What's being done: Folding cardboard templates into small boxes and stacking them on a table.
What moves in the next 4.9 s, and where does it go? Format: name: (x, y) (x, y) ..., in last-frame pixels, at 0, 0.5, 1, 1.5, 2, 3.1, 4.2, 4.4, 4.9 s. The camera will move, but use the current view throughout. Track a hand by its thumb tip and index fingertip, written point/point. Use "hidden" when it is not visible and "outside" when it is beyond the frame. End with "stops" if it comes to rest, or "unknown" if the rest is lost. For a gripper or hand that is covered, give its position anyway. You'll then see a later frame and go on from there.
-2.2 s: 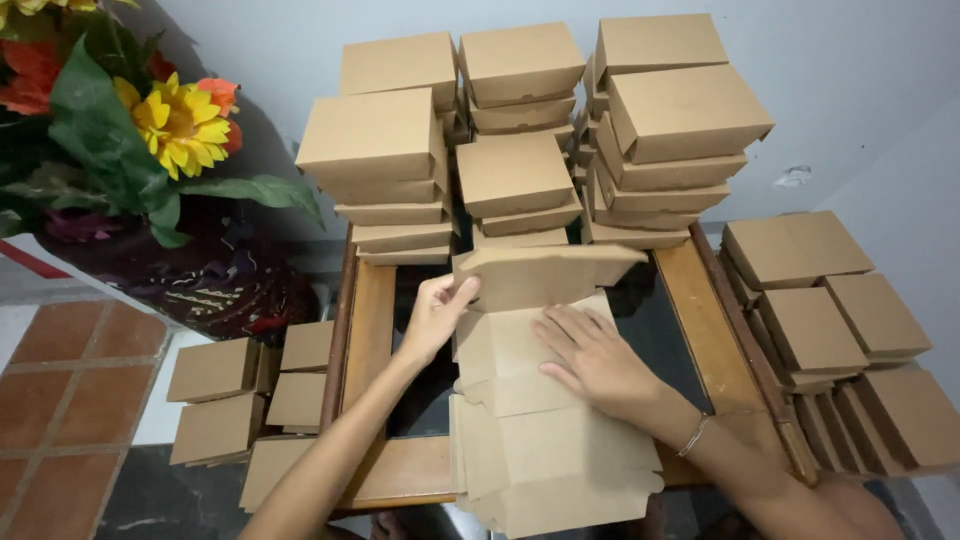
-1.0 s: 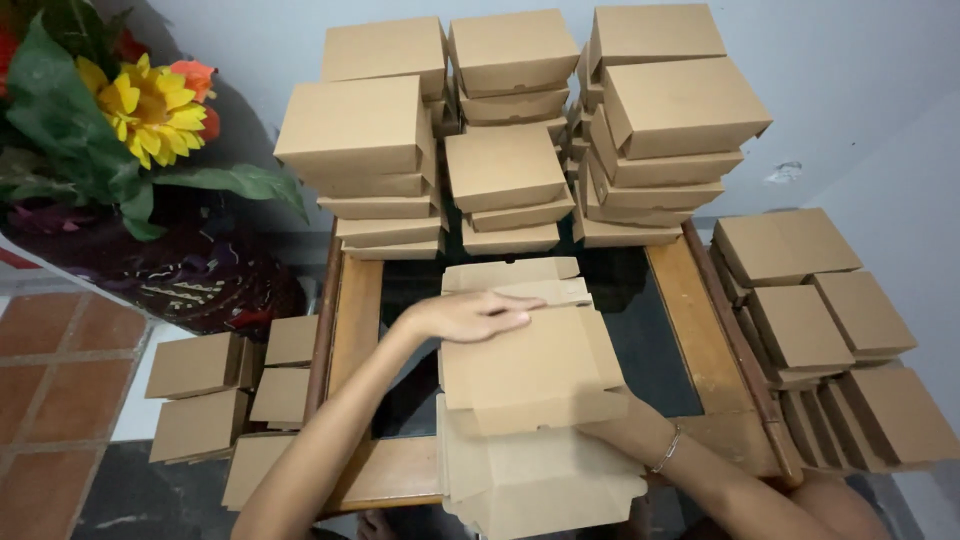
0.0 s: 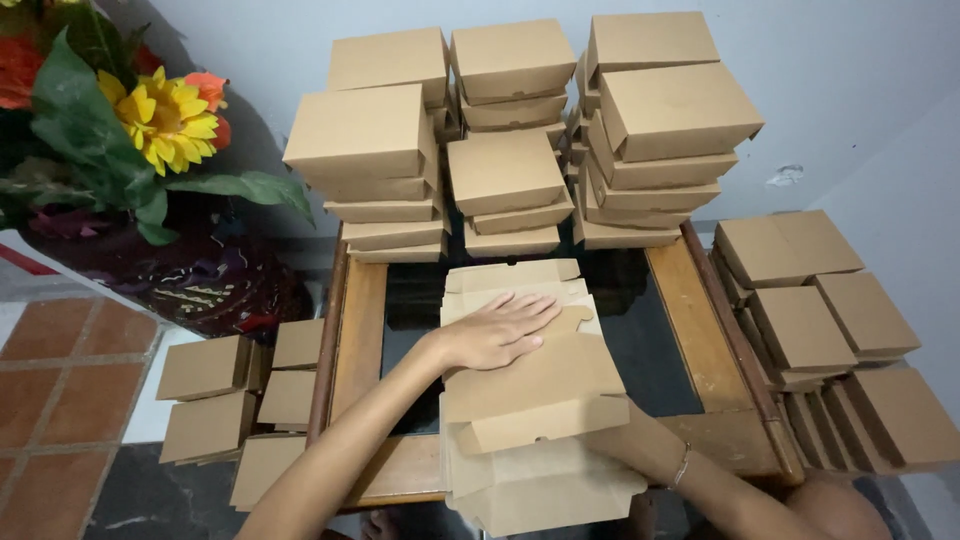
left hand: (544, 338)/(563, 307) (539, 338)/(559, 306) (540, 348)/(556, 313) (543, 357)/(534, 279) (527, 369)/(513, 280) (492, 359)/(469, 270) stops
right hand: (570, 425)/(555, 385) (524, 491)/(519, 467) (546, 354)/(534, 337) (538, 362)/(540, 297) (538, 371)/(548, 276) (553, 302)/(554, 267) (502, 308)/(506, 261) (491, 309)/(498, 261) (472, 309)/(473, 264)

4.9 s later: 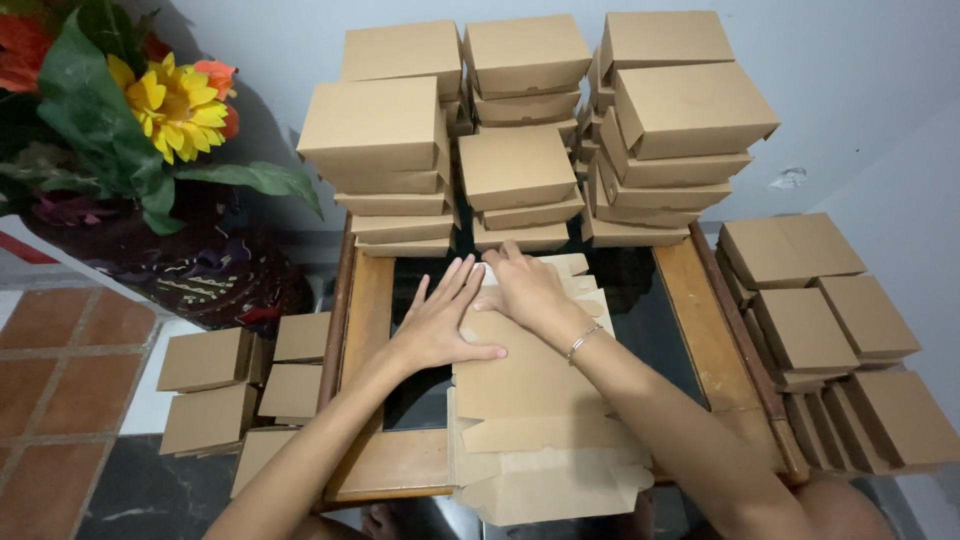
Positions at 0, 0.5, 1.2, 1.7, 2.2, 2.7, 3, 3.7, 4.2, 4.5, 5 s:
brown cardboard box template: (543, 380) (544, 379) (541, 379) (540, 381) (541, 381) (540, 381) (540, 381) (542, 379) (553, 361) (557, 346) (578, 401)
left hand: (508, 359)/(482, 270) (510, 357)/(480, 269) (510, 358)/(481, 269) (509, 358)/(481, 268) (510, 360)/(481, 269) (510, 356)/(482, 270) (475, 316)/(490, 289) (482, 319)/(493, 309) (479, 296)/(487, 300) (467, 275)/(485, 283) (447, 301)/(529, 300)
right hand: (485, 308)/(486, 263) (483, 309)/(483, 263) (506, 318)/(502, 260) (543, 321)/(547, 270) (579, 320)/(600, 302) (597, 320)/(615, 310) (609, 319)/(619, 318) (605, 333)/(596, 316) (617, 301)/(603, 300) (607, 292)/(601, 286) (599, 318)/(584, 313)

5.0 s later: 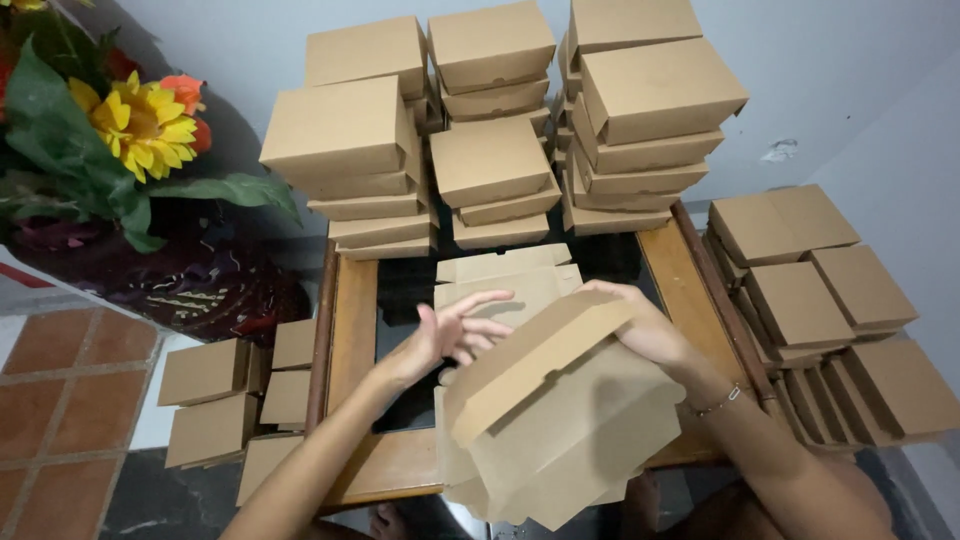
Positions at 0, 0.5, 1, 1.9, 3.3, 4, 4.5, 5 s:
brown cardboard box template: (562, 393) (532, 365) (507, 311) (521, 386) (529, 385) (531, 390) stops
left hand: (417, 303)/(509, 295) (507, 361)/(507, 291) (389, 255)/(464, 266) (461, 288)/(456, 269) (457, 294)/(465, 293) (462, 311)/(468, 305) (471, 320)/(472, 314) (552, 419)/(542, 336)
right hand: (580, 309)/(565, 305) (600, 276)/(575, 280) (575, 316)/(564, 291) (532, 298)/(531, 263) (568, 284)/(556, 285) (586, 295)/(556, 295) (581, 304)/(559, 302) (549, 299)/(559, 303)

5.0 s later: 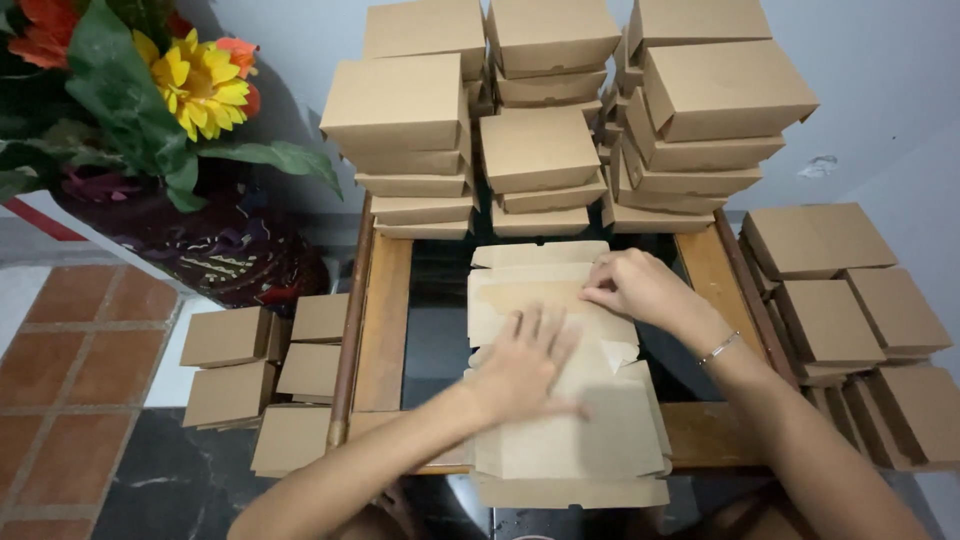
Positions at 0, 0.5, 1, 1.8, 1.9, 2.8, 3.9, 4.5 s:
left hand: (581, 413)/(575, 330) (595, 422)/(591, 334) (597, 416)/(591, 330) (597, 416)/(589, 330) (598, 415)/(591, 328) (594, 417)/(591, 331) (575, 362)/(584, 321) (644, 360)/(604, 283)
right hand: (583, 294)/(592, 299) (579, 294)/(590, 279) (569, 292)/(595, 286) (516, 289)/(545, 272) (507, 290)/(531, 271) (493, 291)/(527, 272) (611, 303)/(617, 300) (613, 319)/(607, 311)

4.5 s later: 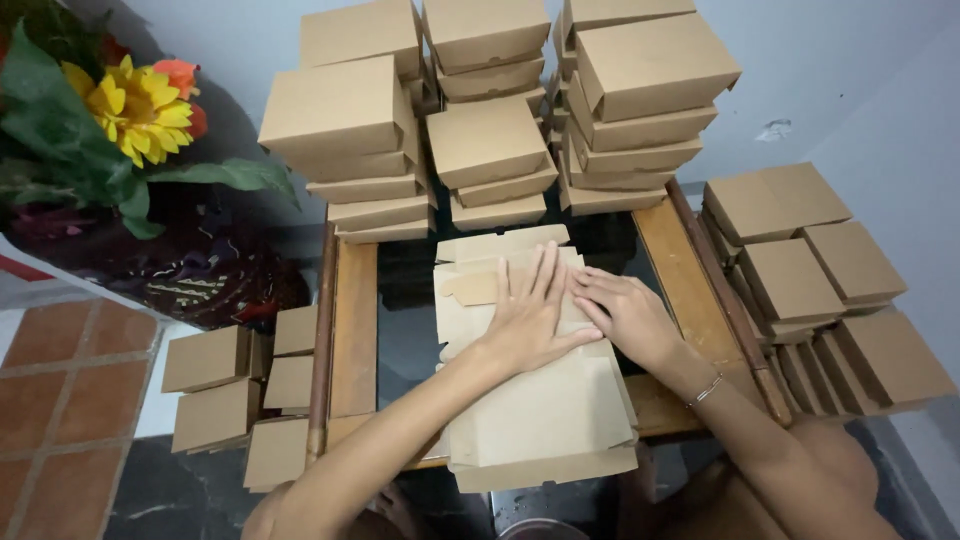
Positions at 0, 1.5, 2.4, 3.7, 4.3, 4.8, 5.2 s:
brown cardboard box template: (531, 370) (530, 371) (530, 371) (514, 292) (570, 303) (583, 306) (583, 309)
left hand: (604, 336)/(563, 265) (522, 339)/(471, 274) (541, 338)/(515, 266) (380, 238)/(398, 235) (464, 351)/(458, 314) (487, 395)/(481, 359) (492, 384)/(476, 384)
right hand: (576, 300)/(571, 292) (577, 304)/(571, 295) (578, 302)/(575, 297) (625, 325)/(618, 302) (628, 243)/(633, 201) (513, 375)/(502, 347) (507, 378)/(503, 358)

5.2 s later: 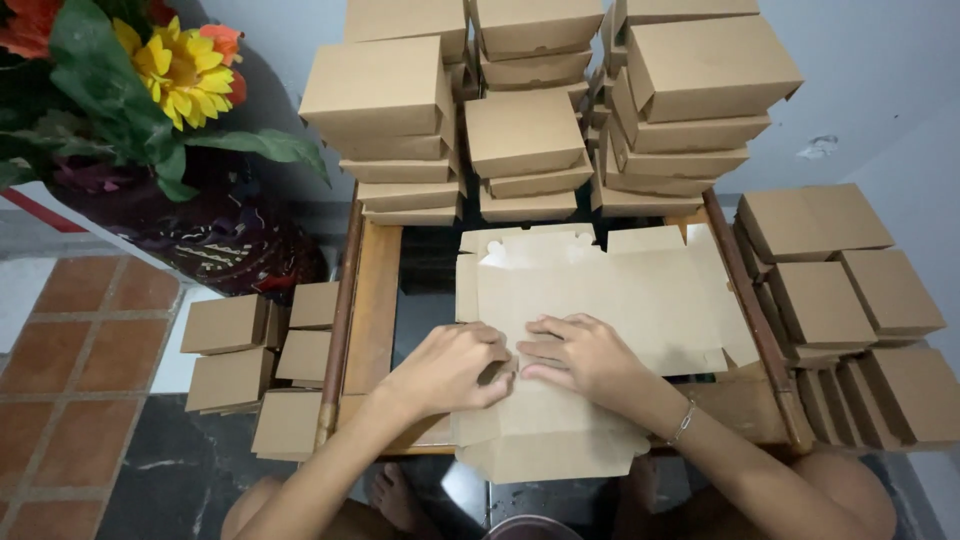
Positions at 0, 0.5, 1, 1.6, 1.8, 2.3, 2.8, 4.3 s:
left hand: (509, 378)/(492, 376) (494, 346)/(503, 353) (492, 339)/(497, 342) (491, 342)/(490, 327) (492, 339)/(508, 305) (498, 342)/(512, 302) (500, 340)/(510, 302) (523, 361)/(513, 276)
right hand: (524, 374)/(521, 353) (520, 356)/(530, 352) (523, 348)/(533, 348) (517, 348)/(529, 347) (516, 351)/(533, 340) (508, 358)/(533, 334) (492, 365)/(520, 337) (531, 360)/(553, 332)

